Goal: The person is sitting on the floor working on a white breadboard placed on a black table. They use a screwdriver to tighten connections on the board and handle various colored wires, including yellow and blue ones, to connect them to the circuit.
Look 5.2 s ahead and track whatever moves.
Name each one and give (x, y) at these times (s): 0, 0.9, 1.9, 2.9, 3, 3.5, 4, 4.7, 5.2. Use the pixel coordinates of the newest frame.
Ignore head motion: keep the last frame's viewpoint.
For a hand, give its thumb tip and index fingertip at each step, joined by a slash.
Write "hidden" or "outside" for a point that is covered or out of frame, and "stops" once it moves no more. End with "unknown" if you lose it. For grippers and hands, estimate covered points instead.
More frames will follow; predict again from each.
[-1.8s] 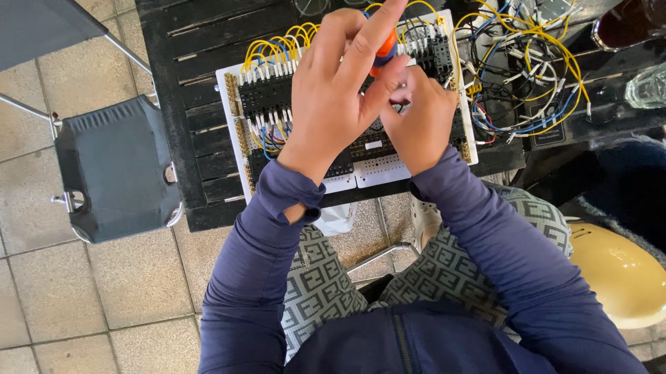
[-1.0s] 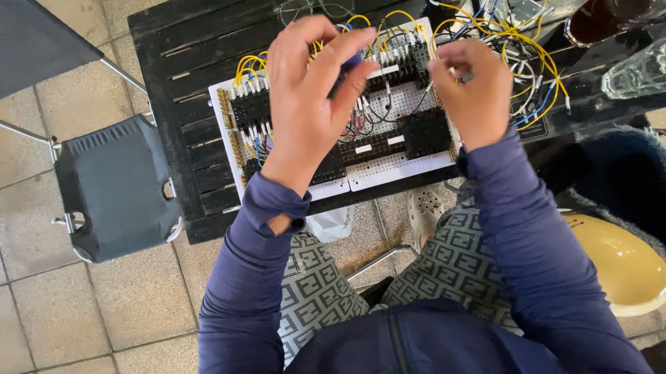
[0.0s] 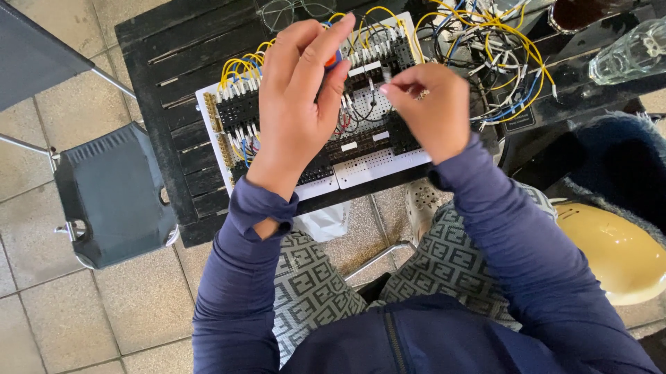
orange and blue screwdriver: (332, 59) (348, 57) (359, 45) (365, 43) (366, 45) (362, 47) (362, 53) stops
short black wire with white ends: (377, 114) (361, 114) (359, 117) hidden hidden hidden hidden hidden hidden
left hand: (340, 59)/(345, 21) (354, 59)/(359, 23) (349, 49)/(376, 1) (385, 33)/outside (376, 40)/outside (364, 45)/outside (387, 33)/outside (386, 41)/outside (365, 48)/outside
right hand: (383, 87)/(391, 88) (376, 93)/(384, 105) (371, 92)/(378, 104) (376, 95)/(384, 105) (375, 97)/(385, 106) (371, 92)/(385, 103) (370, 88)/(385, 104) (376, 89)/(387, 101) (374, 93)/(384, 101)

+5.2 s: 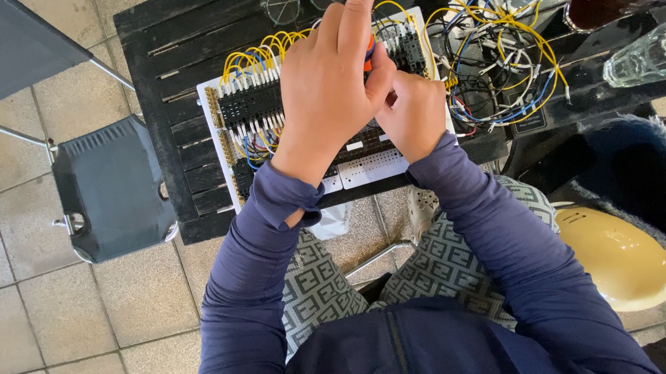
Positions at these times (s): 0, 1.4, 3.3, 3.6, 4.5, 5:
orange and blue screwdriver: (369, 50) (374, 34) (334, 18) (328, 31) (342, 38) (352, 49)
left hand: (376, 46)/outside (374, 41)/outside (337, 28)/outside (331, 38)/outside (343, 46)/outside (365, 44)/(364, 4)
right hand: (382, 92)/(392, 101) (374, 87)/(383, 98) (513, 225)/(473, 201) outside outside/(578, 11) outside/(584, 9)

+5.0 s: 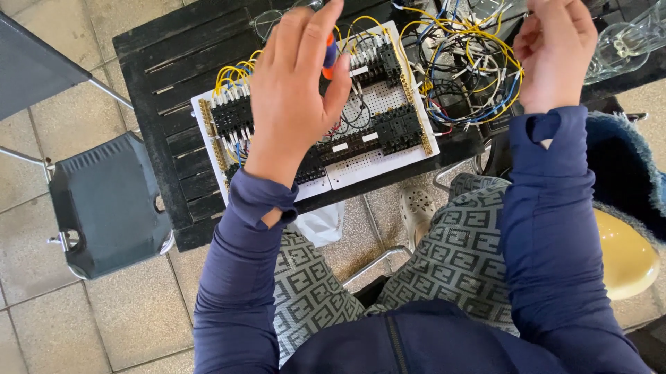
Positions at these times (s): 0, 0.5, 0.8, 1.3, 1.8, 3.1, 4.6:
orange and blue screwdriver: (329, 54) (317, 64) (329, 72) (329, 56) stops
short black wire with white ends: hidden hidden hidden hidden (363, 107) (353, 118) (347, 117)
left hand: (340, 49)/(336, 15) (324, 69)/(318, 16) (341, 74)/(335, 24) (332, 60)/(335, 5) (346, 56)/(336, 25) (354, 59)/(335, 19) (350, 57)/(341, 17)
right hand: outside/(535, 16) (473, 48)/(467, 37) (465, 48)/(466, 42) (530, 5)/(527, 8) (371, 105)/(372, 107) (364, 112)/(360, 124) (359, 110)/(352, 123)

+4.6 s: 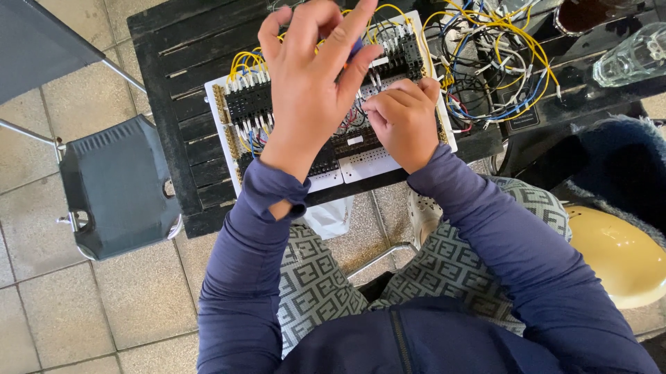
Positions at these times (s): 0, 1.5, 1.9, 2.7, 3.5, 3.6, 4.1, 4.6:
orange and blue screwdriver: (356, 46) (359, 39) (353, 42) (383, 28) (404, 32) stops
short black wire with white ends: (365, 107) (364, 108) (383, 99) (393, 87) hidden hidden hidden hidden
left hand: (376, 43)/outside (356, 50)/outside (355, 52)/outside (391, 38)/outside (403, 37)/outside stops
right hand: (378, 100)/(370, 113) (378, 98)/(369, 111) (388, 100)/(422, 92) (398, 85)/(397, 88) (391, 78)/(402, 95) stops

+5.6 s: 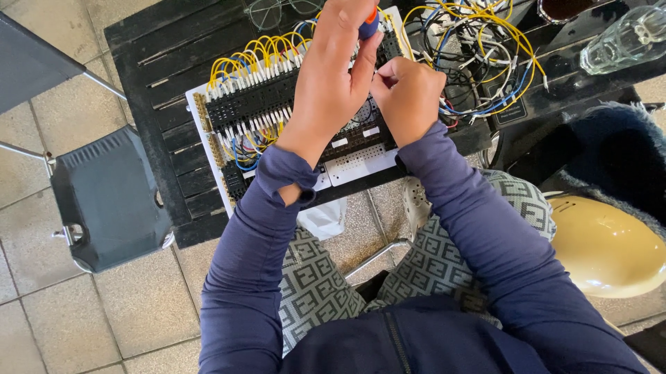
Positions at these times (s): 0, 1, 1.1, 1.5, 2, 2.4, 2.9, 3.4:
orange and blue screwdriver: (368, 25) (373, 18) (373, 28) (371, 30) (342, 30) (309, 30) (263, 121) (326, 303)
left hand: (375, 34)/outside (374, 31)/(375, 7) (394, 23)/outside (388, 16)/outside (365, 21)/outside (310, 22)/outside (265, 111)/(248, 86) (320, 288)/(314, 288)
right hand: (374, 76)/(382, 88) (372, 83)/(381, 96) (372, 93)/(386, 106) (385, 77)/(396, 80) (495, 23)/(495, 22) (474, 27)/(479, 29) (499, 27)/(500, 37) (480, 43)/(482, 50)

